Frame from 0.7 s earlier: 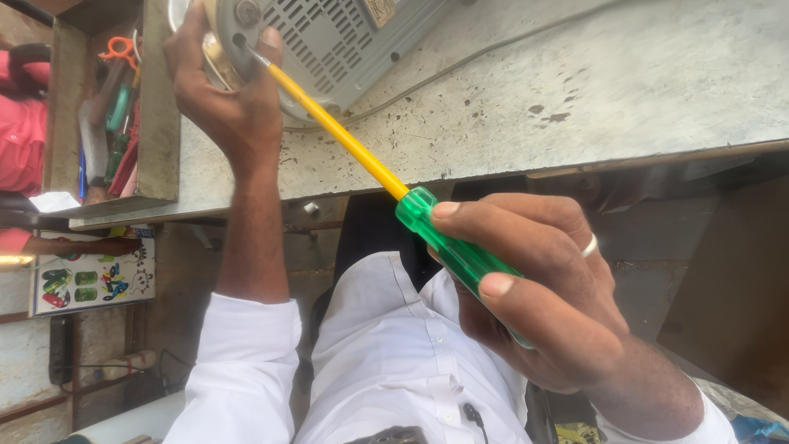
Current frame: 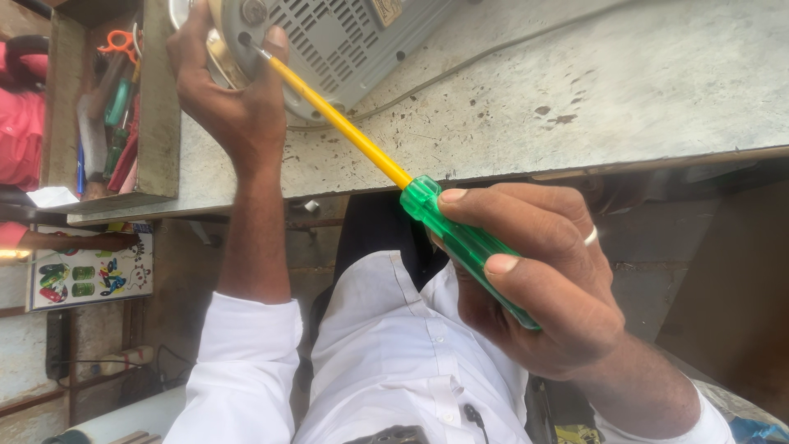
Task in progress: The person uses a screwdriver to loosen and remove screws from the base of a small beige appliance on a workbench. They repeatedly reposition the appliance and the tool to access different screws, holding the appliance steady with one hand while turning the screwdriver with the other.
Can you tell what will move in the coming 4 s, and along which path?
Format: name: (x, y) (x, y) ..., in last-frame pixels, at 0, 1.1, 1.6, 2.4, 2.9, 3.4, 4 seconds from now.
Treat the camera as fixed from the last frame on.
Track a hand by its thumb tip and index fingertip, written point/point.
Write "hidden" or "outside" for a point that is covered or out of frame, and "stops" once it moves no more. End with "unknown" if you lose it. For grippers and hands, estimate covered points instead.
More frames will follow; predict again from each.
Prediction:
yellow screwdriver with green handle: (402, 180) (343, 246) (361, 237) (339, 214) (394, 238) (404, 230) (425, 247)
beige mixer grinder base: (330, 47) (285, 33) (238, 1) outside outside stops
left hand: (279, 38)/(214, 2) (278, 71)/(210, 46) (246, 74)/(169, 43) (249, 78)/(198, 52) (216, 60)/(159, 30) (216, 64)/(148, 30) (213, 64)/(147, 30)
right hand: (435, 247)/(501, 257) (372, 328)/(378, 309) (382, 309)/(408, 282) (363, 292)/(376, 252) (412, 296)/(429, 275) (425, 304)/(438, 270) (449, 314)/(465, 286)

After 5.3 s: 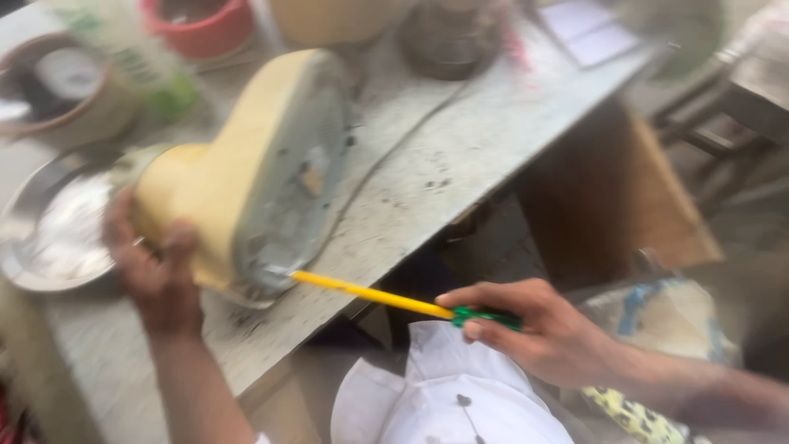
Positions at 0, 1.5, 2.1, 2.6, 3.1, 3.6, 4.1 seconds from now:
yellow screwdriver with green handle: (401, 302) (440, 282) (436, 268) stops
beige mixer grinder base: (247, 179) (234, 193) (203, 208) (204, 226) stops
grey power cord: (401, 139) (401, 139) (401, 139) (401, 139) (372, 158) (348, 158) (293, 176)
left hand: (186, 219)/(133, 190) (198, 222)/(189, 176) (270, 295)/(150, 273) (272, 300)/(232, 310) (280, 307)/(275, 317) (291, 298)/(290, 307) (273, 307)/(143, 310)
right hand: (471, 333)/(441, 304) (498, 301)/(484, 291) (498, 283)/(474, 272) stops

